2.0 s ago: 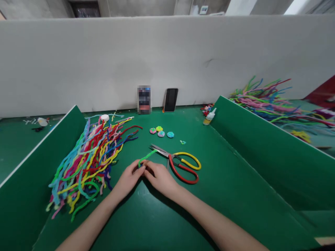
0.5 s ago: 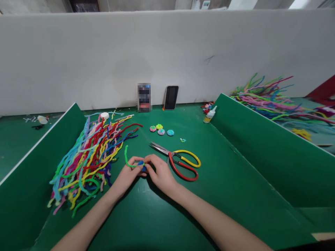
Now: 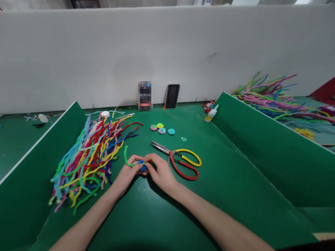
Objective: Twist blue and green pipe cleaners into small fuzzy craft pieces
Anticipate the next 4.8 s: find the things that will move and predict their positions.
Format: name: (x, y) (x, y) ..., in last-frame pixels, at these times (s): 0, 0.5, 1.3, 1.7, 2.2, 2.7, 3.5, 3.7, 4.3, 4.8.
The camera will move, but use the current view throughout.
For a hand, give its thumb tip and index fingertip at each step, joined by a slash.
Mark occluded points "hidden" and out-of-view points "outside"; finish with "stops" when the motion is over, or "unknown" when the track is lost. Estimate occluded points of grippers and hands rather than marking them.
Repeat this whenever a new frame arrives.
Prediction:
left hand: (146, 163)/(144, 161) (146, 165)/(143, 162) (144, 163)/(143, 162) (142, 164)/(144, 168) (143, 162)/(143, 169) (143, 164)/(143, 165) (147, 162)/(140, 164) (146, 164)/(139, 164) (144, 167)/(144, 164) (145, 162)/(144, 161)

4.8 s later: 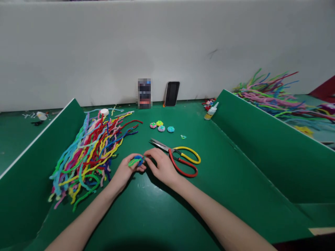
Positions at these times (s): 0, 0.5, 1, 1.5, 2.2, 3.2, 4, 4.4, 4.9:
blue and green twisted pipe cleaner piece: (138, 161) (138, 162) (140, 163) (144, 166) (140, 162) (143, 164) (141, 157) stops
right hand: (146, 159)/(142, 158) (143, 164)/(142, 164) (145, 160)/(144, 163) (147, 163)/(148, 165) (146, 164)/(144, 166) (146, 164)/(148, 169) (144, 160)/(143, 161) stops

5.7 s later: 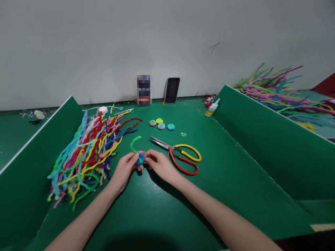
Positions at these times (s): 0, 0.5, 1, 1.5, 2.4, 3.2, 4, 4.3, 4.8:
left hand: (142, 154)/(144, 155) (142, 157)/(140, 155) (145, 158)/(142, 151) (142, 156)/(138, 152) (145, 158)/(145, 155) (145, 159)/(145, 156) (144, 158)/(144, 155) (145, 158)/(142, 155) (145, 157)/(142, 159)
right hand: (145, 159)/(143, 162) (144, 156)/(140, 155) (146, 152)/(145, 155) (144, 158)/(144, 162) (148, 158)/(142, 161) (146, 158)/(143, 163) (146, 159)/(144, 161) (148, 158)/(144, 161) (148, 156)/(145, 159)

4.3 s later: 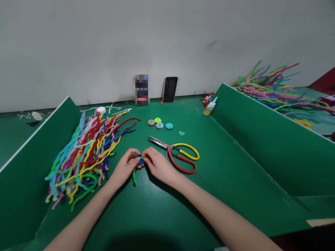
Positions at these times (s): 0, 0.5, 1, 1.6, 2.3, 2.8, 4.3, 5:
left hand: (142, 158)/(140, 155) (143, 157)/(140, 159) (142, 156)/(140, 159) (142, 160)/(142, 153) (140, 152)/(137, 154) (145, 160)/(141, 163) (145, 160)/(142, 156) (142, 162)/(141, 157)

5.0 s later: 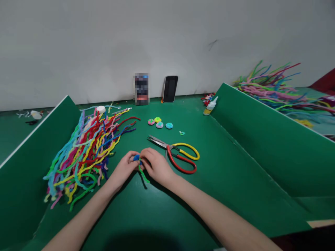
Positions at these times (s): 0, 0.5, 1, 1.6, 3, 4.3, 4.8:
right hand: (143, 159)/(138, 161) (142, 161)/(141, 161) (143, 160)/(145, 163) (142, 162)/(138, 163) (143, 163)/(138, 162) (143, 157)/(142, 158) (144, 153)/(145, 154)

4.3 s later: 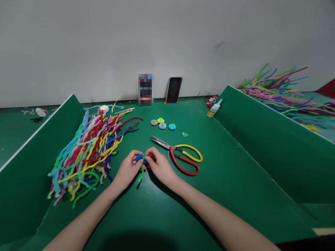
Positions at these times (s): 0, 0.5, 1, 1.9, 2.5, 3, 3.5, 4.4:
left hand: (145, 160)/(143, 156) (147, 158)/(145, 152) (144, 154)/(139, 151) (143, 157)/(140, 151) (143, 161)/(144, 154) (144, 160)/(142, 153) (145, 159)/(144, 151) (145, 161)/(143, 154)

